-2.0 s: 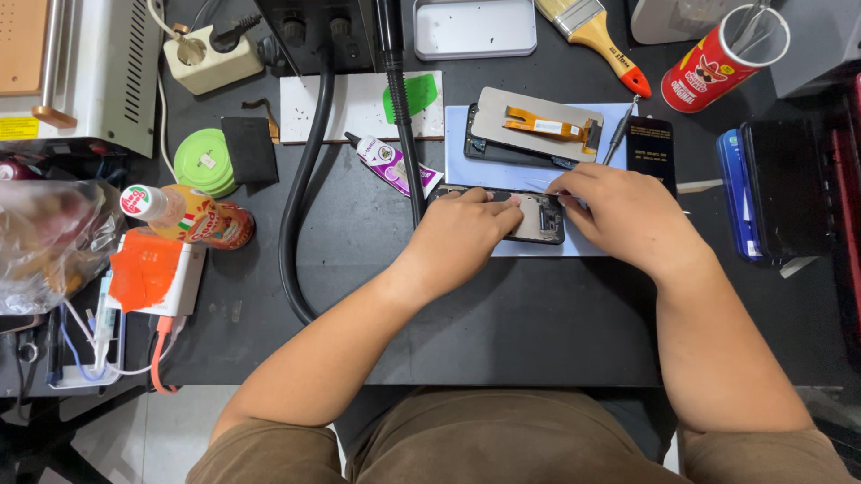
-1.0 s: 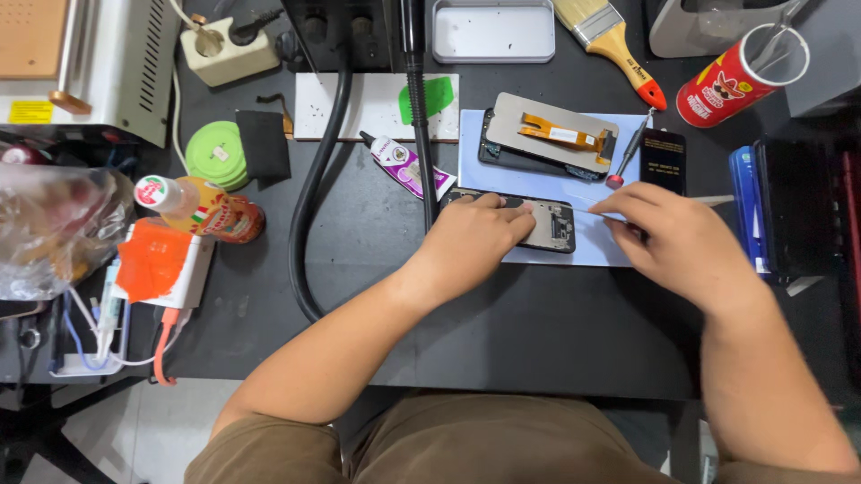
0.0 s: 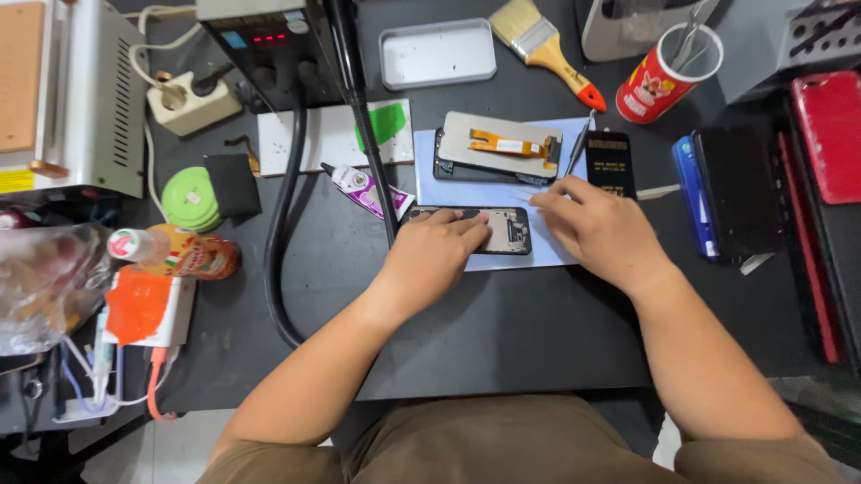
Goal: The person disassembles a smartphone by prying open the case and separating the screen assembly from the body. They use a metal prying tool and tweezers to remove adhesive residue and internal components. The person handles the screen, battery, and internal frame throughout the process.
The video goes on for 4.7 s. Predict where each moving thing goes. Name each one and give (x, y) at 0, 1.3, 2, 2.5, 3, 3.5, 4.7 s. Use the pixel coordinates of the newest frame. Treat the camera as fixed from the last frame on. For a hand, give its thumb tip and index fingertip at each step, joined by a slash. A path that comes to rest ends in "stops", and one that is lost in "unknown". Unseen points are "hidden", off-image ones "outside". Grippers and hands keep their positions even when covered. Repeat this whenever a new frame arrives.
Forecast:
opened black smartphone frame: (470, 230) (467, 242) (465, 244) (463, 245) (464, 245) (463, 244) (486, 252)
metal tweezers: (549, 202) (546, 219) (546, 220) (539, 220) (548, 217) (498, 222) (508, 225)
left hand: (466, 244)/(480, 228) (463, 259)/(478, 244) (463, 263)/(476, 249) (466, 263)/(476, 249) (463, 263)/(475, 251) (466, 263)/(475, 247) (482, 282)/(508, 251)
right hand: (545, 220)/(538, 203) (552, 237)/(532, 222) (556, 232)/(530, 222) (542, 230)/(522, 221) (552, 233)/(537, 225) (506, 236)/(487, 223) (518, 239)/(498, 228)

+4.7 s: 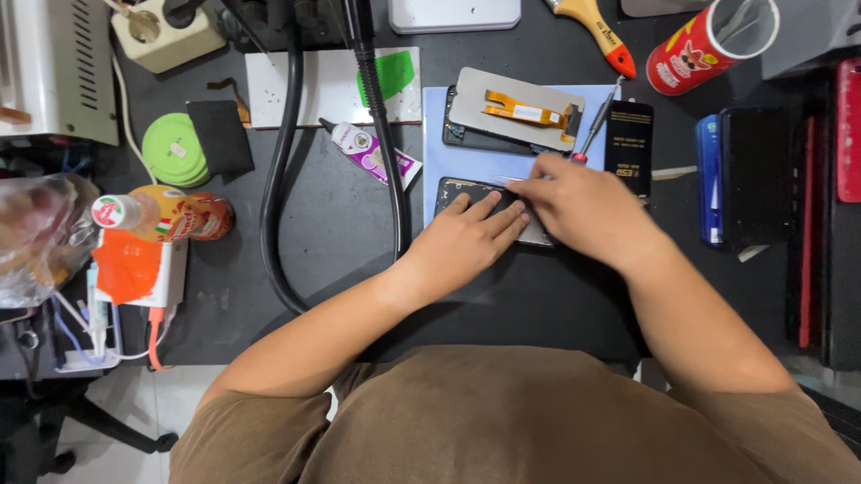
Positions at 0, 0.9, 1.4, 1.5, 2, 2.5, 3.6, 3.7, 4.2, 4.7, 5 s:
right hand: (535, 202)/(514, 189) (511, 190)/(510, 157) (493, 186)/(506, 166) (499, 187)/(509, 166) (499, 184)/(513, 166) (500, 185)/(515, 170) (533, 206)/(516, 189) (533, 207)/(516, 189) (530, 212)/(510, 188) (527, 206)/(512, 189) (534, 206)/(518, 191)

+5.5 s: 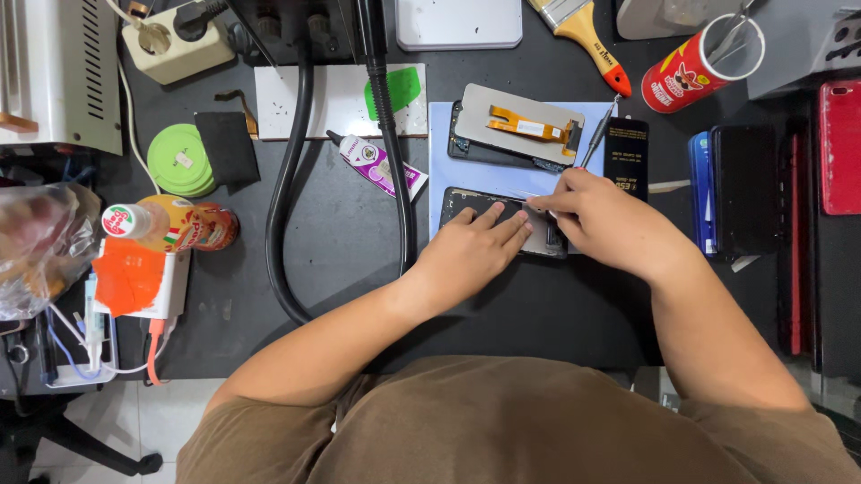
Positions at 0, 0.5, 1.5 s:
metal tweezers: (552, 207) (545, 204) (510, 190)
right hand: (558, 219)/(527, 204) (548, 217)/(530, 202) (521, 219)/(497, 195)

